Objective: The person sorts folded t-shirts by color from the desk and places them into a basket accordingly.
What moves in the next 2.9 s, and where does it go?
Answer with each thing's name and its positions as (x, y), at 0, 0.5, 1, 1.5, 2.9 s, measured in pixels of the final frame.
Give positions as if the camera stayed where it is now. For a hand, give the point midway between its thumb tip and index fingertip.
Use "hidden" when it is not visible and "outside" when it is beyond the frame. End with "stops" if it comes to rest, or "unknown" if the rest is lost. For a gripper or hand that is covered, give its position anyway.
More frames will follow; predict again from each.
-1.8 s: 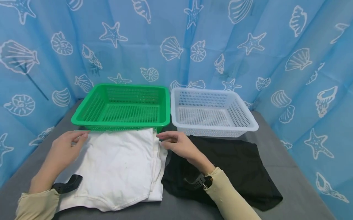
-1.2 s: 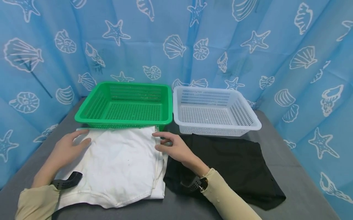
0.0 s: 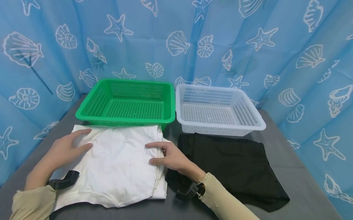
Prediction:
folded white t-shirt with collar: (117, 164) (115, 164) (113, 164) (112, 165) (114, 152)
left hand: (94, 137) (86, 134) (95, 144) (92, 148) (83, 128)
right hand: (150, 154) (152, 153) (154, 150) (151, 154) (158, 144)

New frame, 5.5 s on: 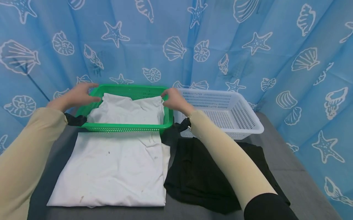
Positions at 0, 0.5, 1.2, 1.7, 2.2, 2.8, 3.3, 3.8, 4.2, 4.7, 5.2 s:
left hand: (104, 92) (88, 112) (94, 138) (98, 144) (97, 143) (96, 144) (92, 143) (87, 137) (97, 146) (101, 153) (98, 148)
right hand: (167, 100) (175, 115) (160, 141) (157, 144) (151, 153) (148, 158) (148, 163) (156, 155) (157, 152) (147, 163) (152, 152)

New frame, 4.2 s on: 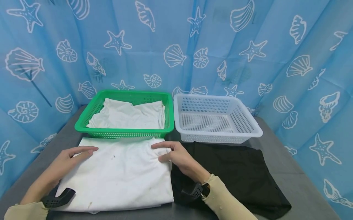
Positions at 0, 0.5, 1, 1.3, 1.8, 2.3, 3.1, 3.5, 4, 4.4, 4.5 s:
folded white t-shirt with stains: (119, 173) (119, 173) (119, 173) (118, 172) (117, 170) (114, 158) (126, 114) (129, 105) (128, 105) (128, 107) (130, 113)
left hand: (99, 150) (103, 157) (101, 152) (97, 149) (89, 145) (82, 138) (104, 97) (108, 82) (110, 82) (112, 87) (112, 94)
right hand: (159, 155) (150, 166) (154, 156) (154, 157) (149, 158) (150, 147) (166, 107) (165, 97) (161, 97) (161, 101) (163, 103)

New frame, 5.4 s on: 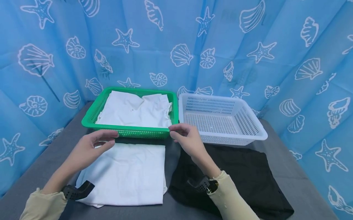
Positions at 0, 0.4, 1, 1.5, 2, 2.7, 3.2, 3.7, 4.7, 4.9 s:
plain folded white t-shirt: (125, 173) (125, 173) (125, 173) (124, 175) (126, 177) (130, 177) (132, 173) (135, 169) (140, 132) (140, 117)
left hand: (120, 137) (109, 145) (102, 149) (116, 155) (121, 156) (121, 157) (119, 152) (119, 150) (119, 118) (119, 104)
right hand: (172, 132) (166, 149) (164, 150) (161, 154) (150, 165) (153, 164) (156, 160) (161, 153) (169, 119) (167, 108)

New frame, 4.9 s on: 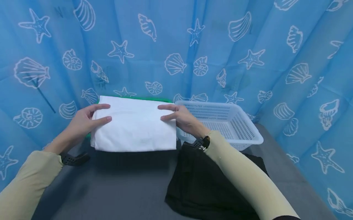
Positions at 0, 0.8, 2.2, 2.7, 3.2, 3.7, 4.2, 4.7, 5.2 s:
folded black t-shirt: (221, 182) (221, 182) (221, 182) (228, 174) (228, 174) (229, 174) (227, 174) (223, 174) (222, 173)
left hand: (114, 112) (112, 104) (194, 157) (195, 159) (200, 160) (209, 164) (203, 162) (200, 169) (199, 170)
right hand: (162, 114) (162, 105) (255, 150) (256, 156) (257, 157) (262, 167) (261, 167) (257, 169) (254, 169)

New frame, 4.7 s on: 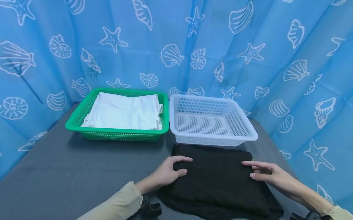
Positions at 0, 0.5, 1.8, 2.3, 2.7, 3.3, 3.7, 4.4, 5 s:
folded black t-shirt: (218, 177) (218, 176) (208, 176) (208, 176) (209, 177) (214, 178) (216, 174) (236, 138) (216, 112)
left hand: (194, 166) (193, 167) (185, 164) (186, 165) (186, 165) (187, 165) (188, 163) (194, 128) (190, 103)
right hand: (252, 167) (249, 166) (224, 168) (223, 168) (223, 169) (224, 169) (227, 168) (241, 128) (230, 106)

